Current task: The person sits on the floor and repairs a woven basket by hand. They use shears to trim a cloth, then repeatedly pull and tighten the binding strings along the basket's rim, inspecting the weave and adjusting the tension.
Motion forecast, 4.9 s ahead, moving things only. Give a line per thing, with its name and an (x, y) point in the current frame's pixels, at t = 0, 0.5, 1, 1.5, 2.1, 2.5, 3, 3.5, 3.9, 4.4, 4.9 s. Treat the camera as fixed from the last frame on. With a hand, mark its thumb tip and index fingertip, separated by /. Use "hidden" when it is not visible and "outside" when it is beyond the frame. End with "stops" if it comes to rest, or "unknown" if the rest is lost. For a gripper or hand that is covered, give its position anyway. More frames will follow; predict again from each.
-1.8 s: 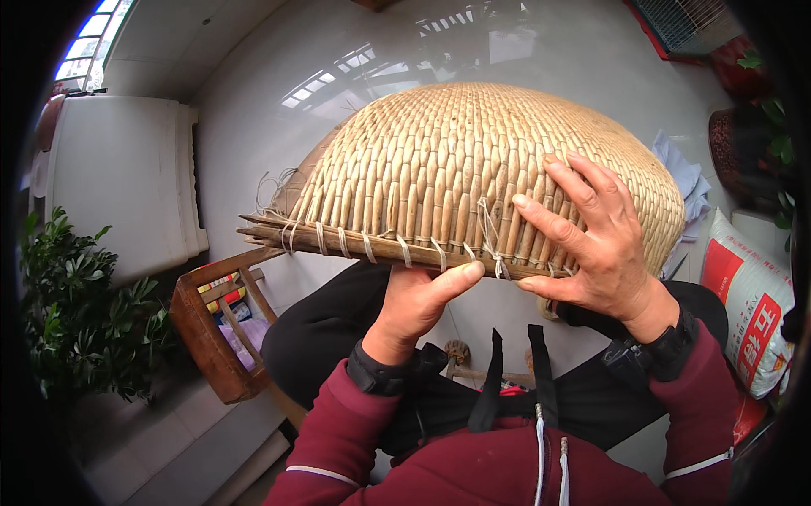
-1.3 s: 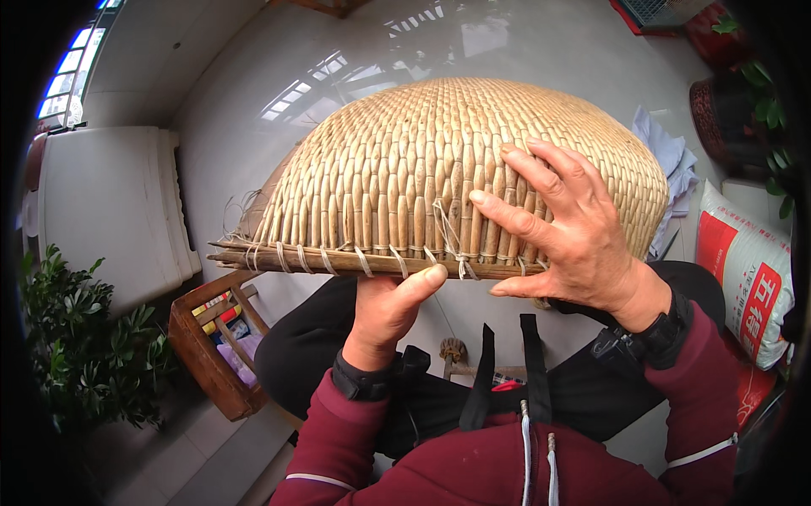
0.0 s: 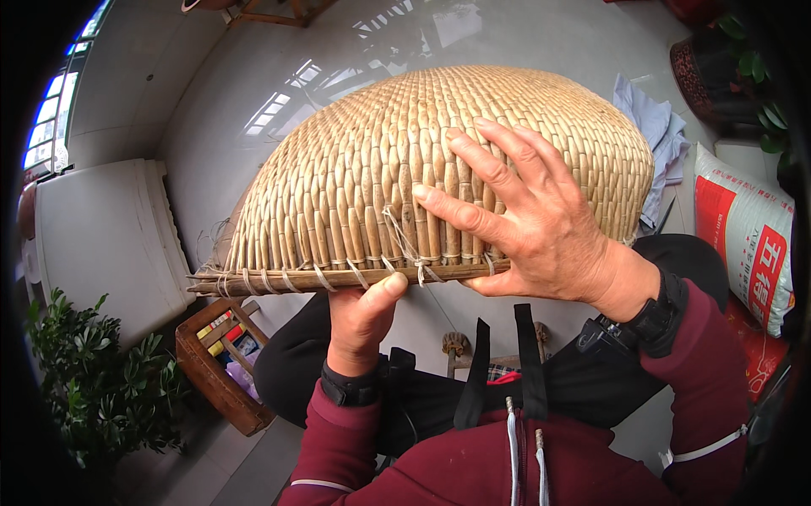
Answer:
woven wicker basket: (433, 181) (422, 179) (425, 178) (418, 184) (376, 139) (412, 143) (487, 133) (502, 146) (505, 129) stops
left hand: (397, 279)/(360, 204) (396, 283)/(361, 207) (411, 283)/(370, 210) (414, 282)/(378, 207) (404, 243)/(394, 112) (172, 232)/(172, 202) (163, 232)/(171, 208) (201, 176)/(209, 156) (277, 112)/(342, 85) (119, 318)/(108, 292) (321, 279)/(375, 291)
right hand: (484, 268)/(427, 195) (471, 270)/(412, 197) (459, 286)/(419, 205) (476, 246)/(404, 232) (512, 136)/(404, 80) (518, 75)/(477, 36) (577, 68)/(560, 44) (594, 103)/(593, 84) (441, 50)/outside (694, 187)/(683, 154) (607, 369)/(611, 345)

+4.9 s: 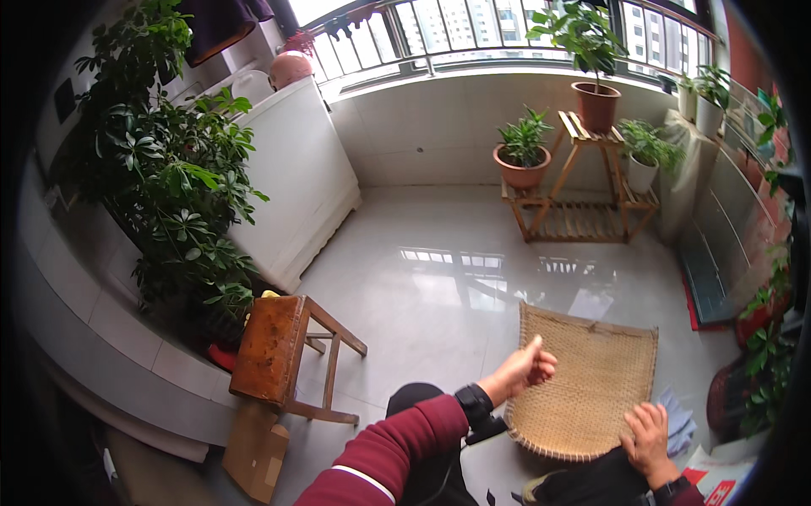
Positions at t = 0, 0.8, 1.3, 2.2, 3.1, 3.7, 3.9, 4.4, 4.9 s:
thin white string: hidden hidden hidden hidden hidden (320, 37) (341, 48) (375, 20) (413, 3)
left hand: (537, 338)/(550, 359) (518, 372)/(518, 369) (348, 92)/(388, 72) (272, 74)/(276, 77) (325, 38)/(319, 41) (323, 39)/(325, 40) (343, 46)/(347, 49) (388, 8)/(393, 10) outside
right hand: (620, 439)/(628, 417) (619, 412)/(616, 393) (424, 164)/(430, 150) (502, 170)/(509, 185) (441, 82)/(445, 89) (412, 82)/(416, 89) (393, 62)/(397, 66) (379, 8)/(383, 7) outside

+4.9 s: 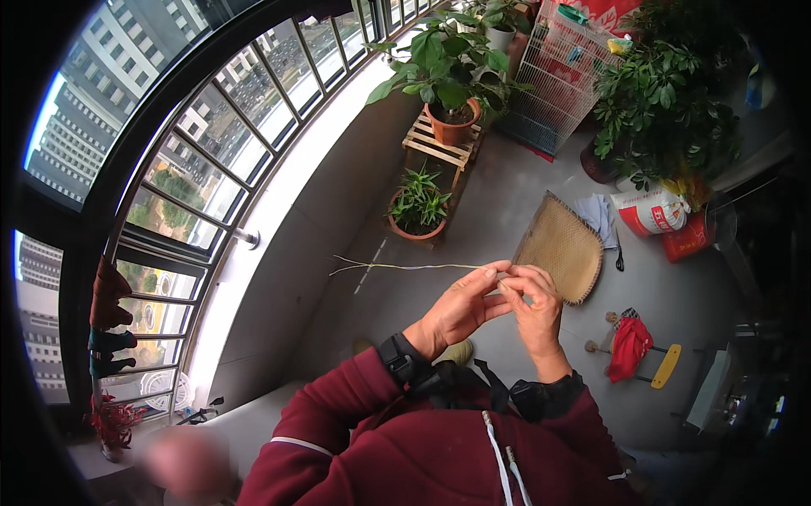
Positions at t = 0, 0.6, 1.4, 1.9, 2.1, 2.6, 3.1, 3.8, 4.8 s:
thin white string: (424, 267) (471, 278) (315, 323) (236, 394) (191, 407) (134, 399) (98, 364) hidden (444, 247)
left hand: (488, 269)/(505, 265) (355, 237)/(368, 236) (199, 311)/(210, 302) (80, 403)/(78, 384) unknown
right hand: (503, 284)/(507, 279) (593, 314)/(585, 311) (535, 323)/(524, 310) (595, 334)/(590, 331) (596, 341)/(596, 334) (553, 319)/(545, 318) (526, 327)/(519, 327) (322, 269)/(320, 266) (464, 244)/(464, 244)

